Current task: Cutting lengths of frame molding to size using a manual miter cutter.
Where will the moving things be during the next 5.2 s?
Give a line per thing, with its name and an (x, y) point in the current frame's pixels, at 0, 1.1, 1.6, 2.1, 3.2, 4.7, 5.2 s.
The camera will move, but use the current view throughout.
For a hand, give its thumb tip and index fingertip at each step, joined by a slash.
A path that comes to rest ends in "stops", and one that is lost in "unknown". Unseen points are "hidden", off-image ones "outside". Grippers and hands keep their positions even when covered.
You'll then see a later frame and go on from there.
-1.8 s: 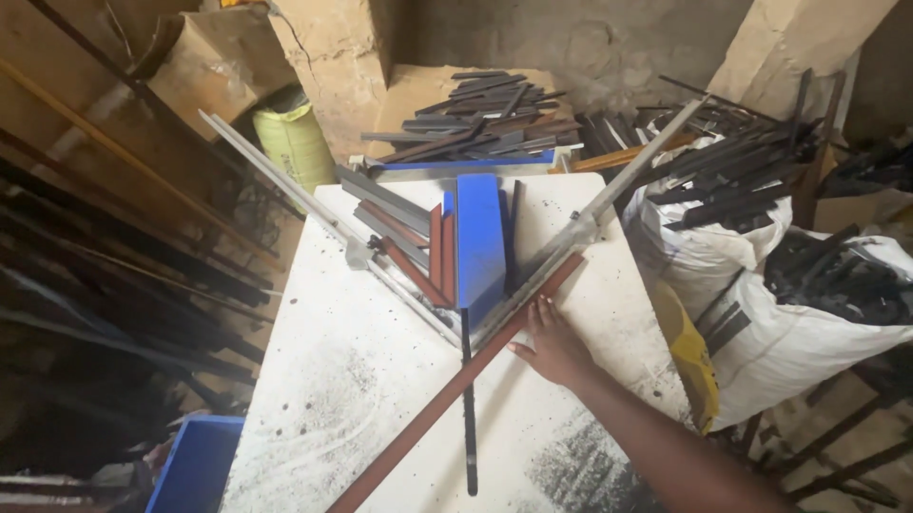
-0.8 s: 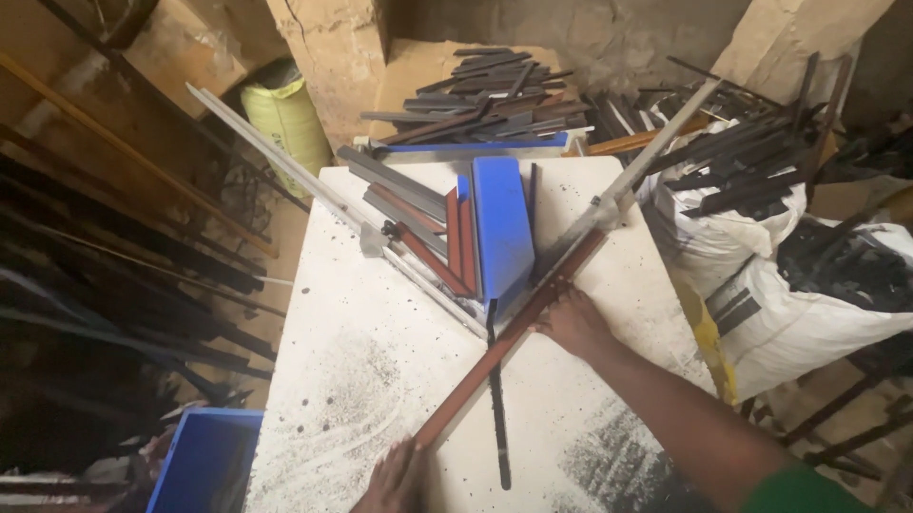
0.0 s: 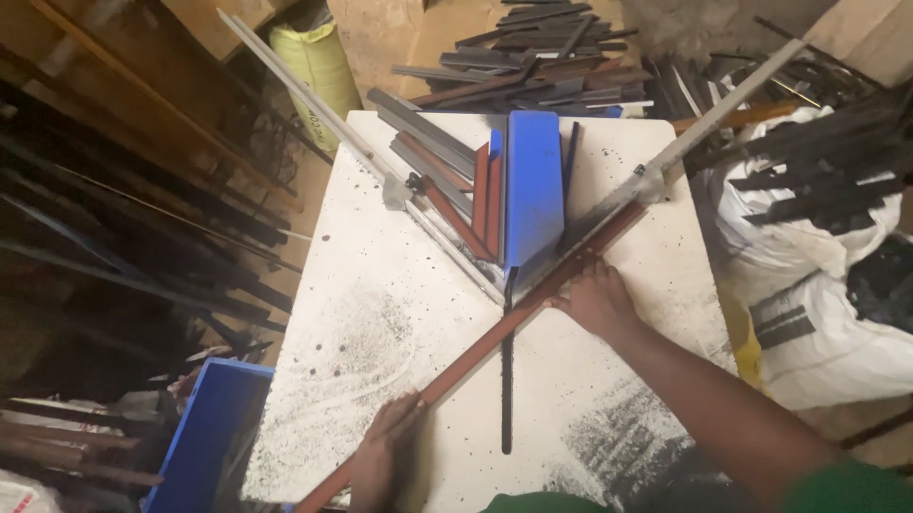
long red-brown molding strip: (474, 356) (419, 421) (504, 375) (507, 344) (404, 419) (476, 361) (459, 370)
short red-brown molding piece: hidden (605, 350) (694, 411) stops
short red-brown molding piece: hidden hidden hidden hidden (609, 306) (680, 412) (680, 412)
left hand: (398, 429)/(422, 400) (401, 442)/(419, 414) (496, 414)/(509, 391) (407, 458)/(410, 438) (394, 450)/(405, 418) (367, 431)/(408, 419) (394, 431)/(410, 411)
right hand: (547, 304)/(568, 280) (563, 375)/(572, 338) (548, 369)/(559, 332) (563, 314)/(594, 271) (556, 330)/(562, 281) (550, 306)/(586, 271) (551, 309)/(585, 269)

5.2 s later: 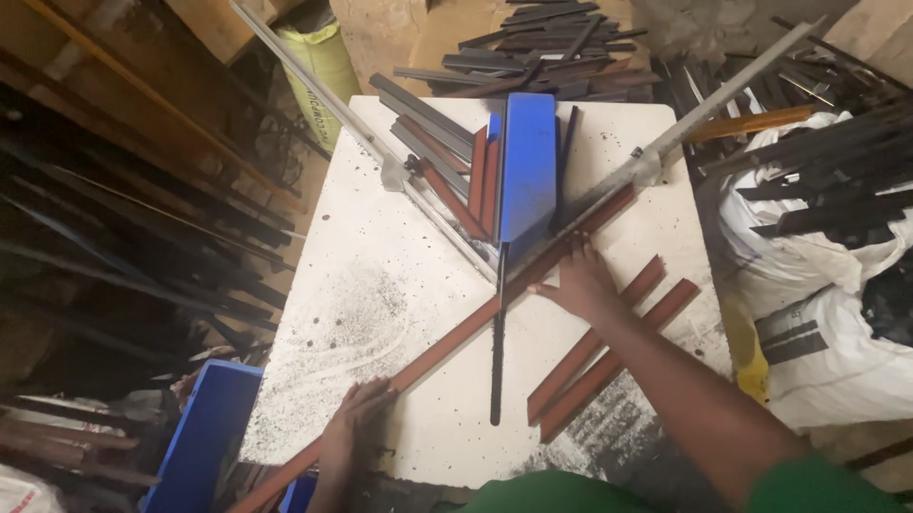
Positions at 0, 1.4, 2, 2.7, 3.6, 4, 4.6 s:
long red-brown molding strip: (442, 349) (476, 341) (440, 353) (445, 397) (461, 351) (440, 354) (394, 415)
left hand: (375, 404)/(394, 388) (397, 467)/(392, 411) (381, 409)/(396, 384) (449, 405)/(464, 388) (383, 433)/(395, 403) (382, 425)/(395, 386) (387, 436)/(400, 409)
right hand: (535, 292)/(570, 253) (542, 300)/(572, 254) (536, 286)/(570, 260) (533, 386)/(544, 342) (539, 301)/(573, 252) (536, 285)/(571, 239) (556, 358)/(561, 323)

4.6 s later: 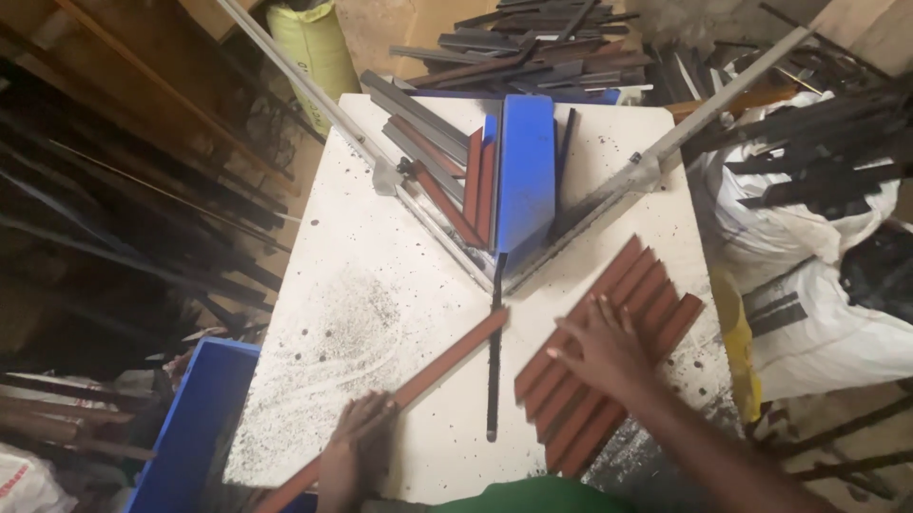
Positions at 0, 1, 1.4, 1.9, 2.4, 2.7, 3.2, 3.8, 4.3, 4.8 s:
long red-brown molding strip: (388, 408) (481, 335) (451, 344) (390, 391) (454, 373) (471, 344) (470, 344) (461, 333) (437, 396) (558, 279)
short red-brown molding piece: (578, 318) (598, 330) stops
short red-brown molding piece: hidden hidden hidden (572, 257) (599, 335) stops
left hand: (380, 428)/(394, 402) (394, 442)/(398, 405) (392, 417)/(404, 384) (388, 401)/(403, 382) (469, 360)/(475, 346) (448, 385)/(448, 363) (399, 417)/(414, 390) (396, 389)/(417, 372) (440, 402)/(456, 388) (428, 366)/(432, 347)
right hand: (549, 351)/(555, 316) (548, 297)/(581, 255) (537, 286)/(580, 236) (541, 293)/(579, 257) (510, 380)/(519, 339) (541, 308)/(556, 283) (543, 297)/(575, 256) (539, 286)/(570, 257) (555, 358)/(568, 314) (554, 307)/(580, 265)

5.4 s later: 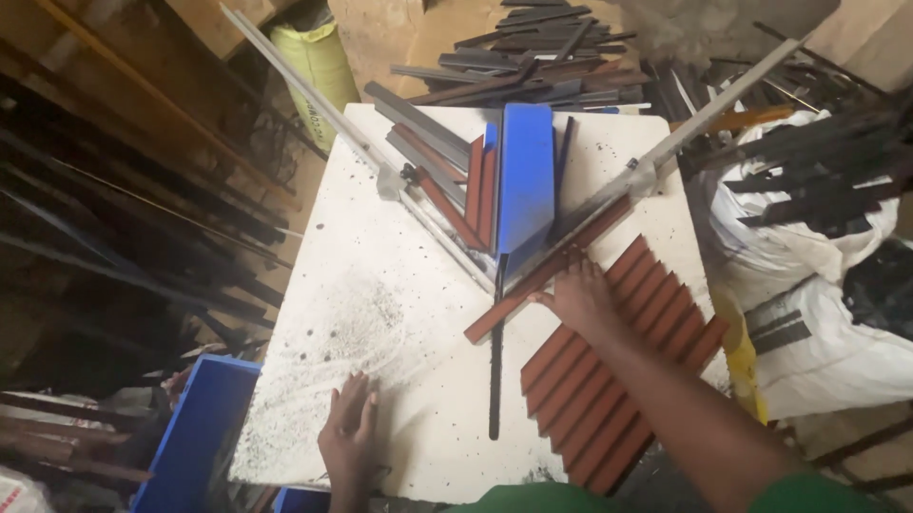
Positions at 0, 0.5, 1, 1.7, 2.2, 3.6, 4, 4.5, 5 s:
long red-brown molding strip: (549, 268) (572, 260) (583, 316) (472, 297) (446, 289) (450, 278) (450, 282) (453, 283) (445, 266)
left hand: (374, 399)/(364, 377) (366, 390)/(355, 372) (426, 388)/(424, 376) (451, 380)/(442, 355) (486, 322)/(472, 293) (450, 301)/(451, 263) (474, 306)/(456, 265) (478, 308)/(453, 263) (478, 287)/(452, 245)
right hand: (532, 297)/(565, 271) (534, 299)/(561, 277) (560, 340)/(561, 302) (554, 320)/(560, 302) (604, 353)/(599, 340) (641, 371)/(636, 358) (642, 378)/(633, 362) (638, 380)/(631, 369) (656, 373)/(648, 355)

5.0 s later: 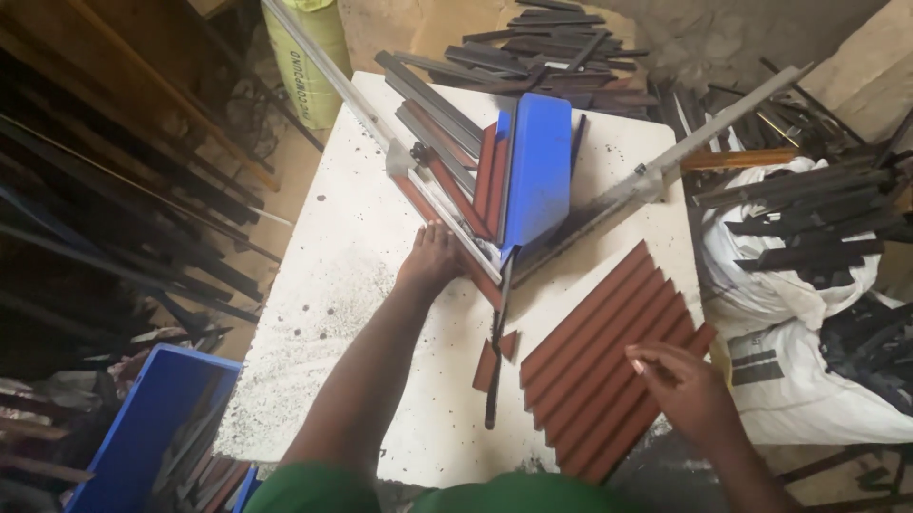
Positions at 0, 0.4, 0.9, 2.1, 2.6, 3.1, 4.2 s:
long red-brown molding strip: (449, 242) (446, 238) (348, 325) (296, 367) stops
short red-brown molding piece: (589, 326) (589, 326) (589, 326) (589, 326) (589, 326) (574, 361) (454, 256)
short red-brown molding piece: (585, 309) (577, 317) (501, 296) (453, 250) (450, 245) (379, 335) (315, 346)
left hand: (467, 273)/(446, 228) (464, 283)/(442, 231) (428, 349)/(409, 315) (470, 291)/(446, 231) (470, 279)/(446, 221) (426, 355)/(406, 321) (465, 294)/(452, 246)
right hand: (640, 367)/(633, 349) (626, 284)/(603, 267) (570, 334)/(571, 312) (635, 363)/(632, 349) (627, 325)/(618, 313) (630, 334)/(623, 320) (638, 367)/(631, 350)

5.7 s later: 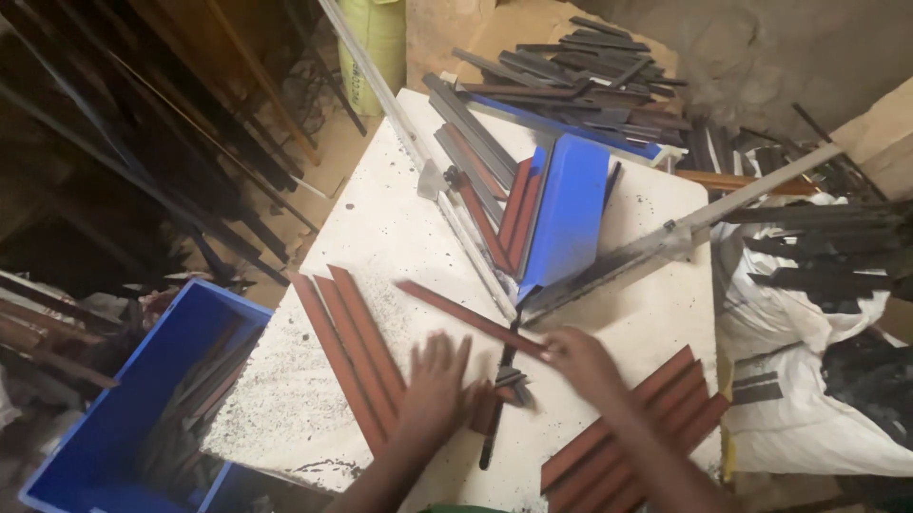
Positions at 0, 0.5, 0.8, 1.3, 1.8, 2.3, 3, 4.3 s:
short red-brown molding piece: (611, 423) (611, 423) (611, 423) (611, 423) (607, 412) (503, 328) (480, 273) (382, 346)
short red-brown molding piece: (478, 322) (477, 279) (481, 268) (475, 241) (444, 257) (373, 326) stops
left hand: (480, 385)/(464, 340) (487, 301)/(477, 273) (483, 301)/(481, 262) (496, 291)/(481, 239) (492, 316)/(472, 272) (464, 378)/(449, 341) (472, 290)/(468, 254) (434, 383)/(411, 346)
right hand: (545, 357)/(547, 344) (658, 392)/(654, 375) (671, 396)/(665, 377) (682, 375)/(677, 359) (663, 373)/(652, 362) (569, 361)/(571, 347) (704, 429)/(704, 414) (676, 404)/(656, 385)

